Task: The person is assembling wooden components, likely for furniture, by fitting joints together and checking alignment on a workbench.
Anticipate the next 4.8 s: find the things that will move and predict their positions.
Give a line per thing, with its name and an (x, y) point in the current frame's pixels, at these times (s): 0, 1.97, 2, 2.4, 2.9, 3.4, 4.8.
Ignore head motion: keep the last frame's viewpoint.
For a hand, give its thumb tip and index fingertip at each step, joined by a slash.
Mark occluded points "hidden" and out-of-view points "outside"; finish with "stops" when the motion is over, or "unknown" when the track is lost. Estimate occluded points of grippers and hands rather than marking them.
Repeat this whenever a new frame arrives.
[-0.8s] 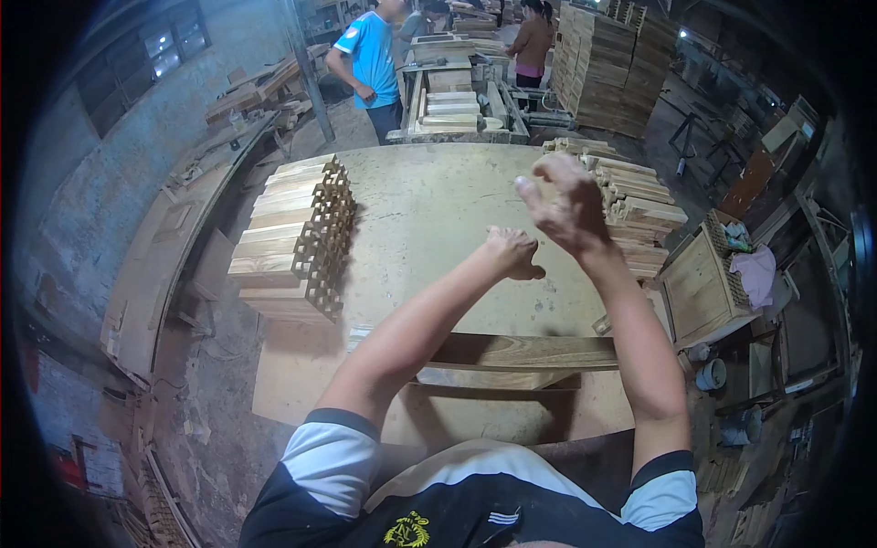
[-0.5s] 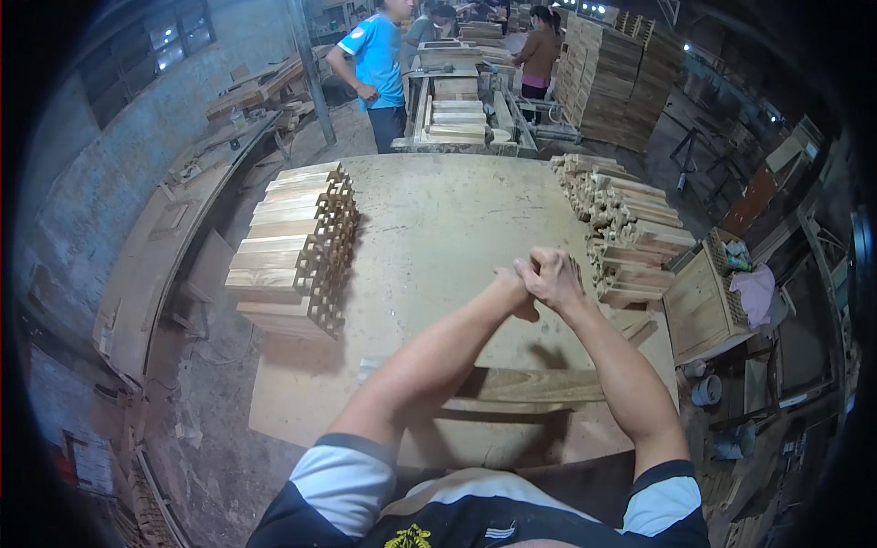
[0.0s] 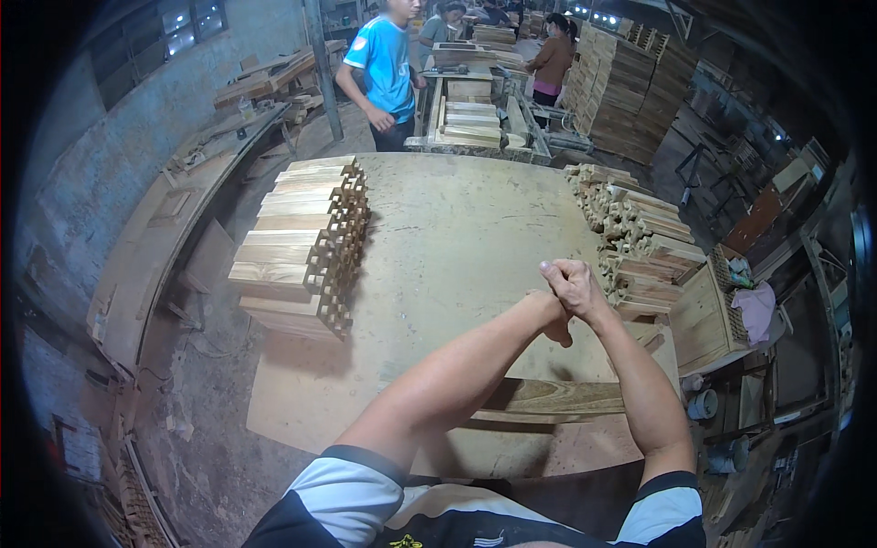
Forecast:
right hand: (542, 265)/(558, 283) (542, 276)/(556, 288) (542, 276)/(556, 289) (541, 277)/(554, 288) (544, 278)/(555, 288) (541, 279)/(550, 287) (544, 253)/(548, 258)

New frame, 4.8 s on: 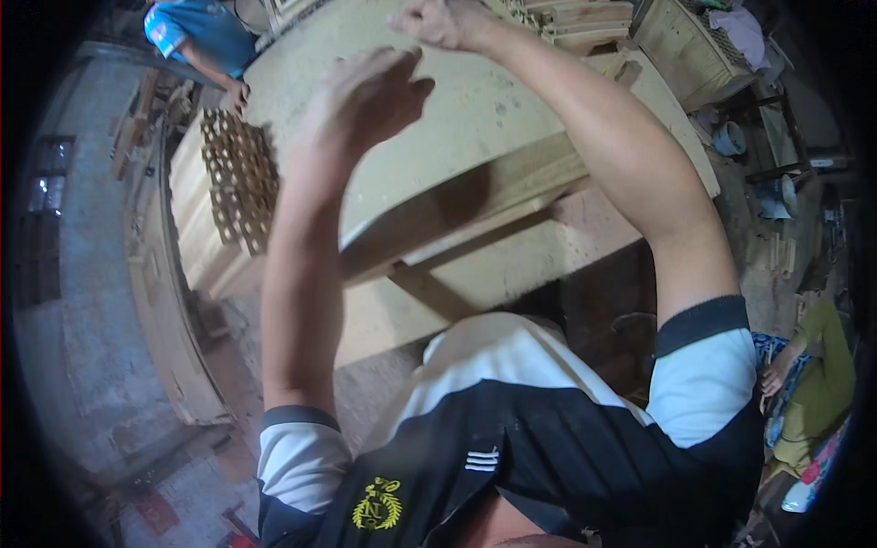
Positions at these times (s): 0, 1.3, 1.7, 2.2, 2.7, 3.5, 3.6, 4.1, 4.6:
assembled wooden frame: (463, 219) (306, 127) (229, 138) (229, 138) (229, 138) hidden hidden hidden hidden
left hand: (438, 93)/(413, 56) (382, 141)/(345, 109) (477, 252)/(450, 208) (454, 284)/(426, 247) (455, 283)/(428, 246) (451, 264)/(424, 227) (455, 262)/(428, 224) (454, 262)/(425, 221) (463, 264)/(437, 224)
right hand: (387, 36)/(407, 37) (655, 303)/(656, 321) (656, 418)/(656, 423) (624, 472)/(637, 477) (610, 502)/(621, 510) (600, 499)/(617, 509) stops

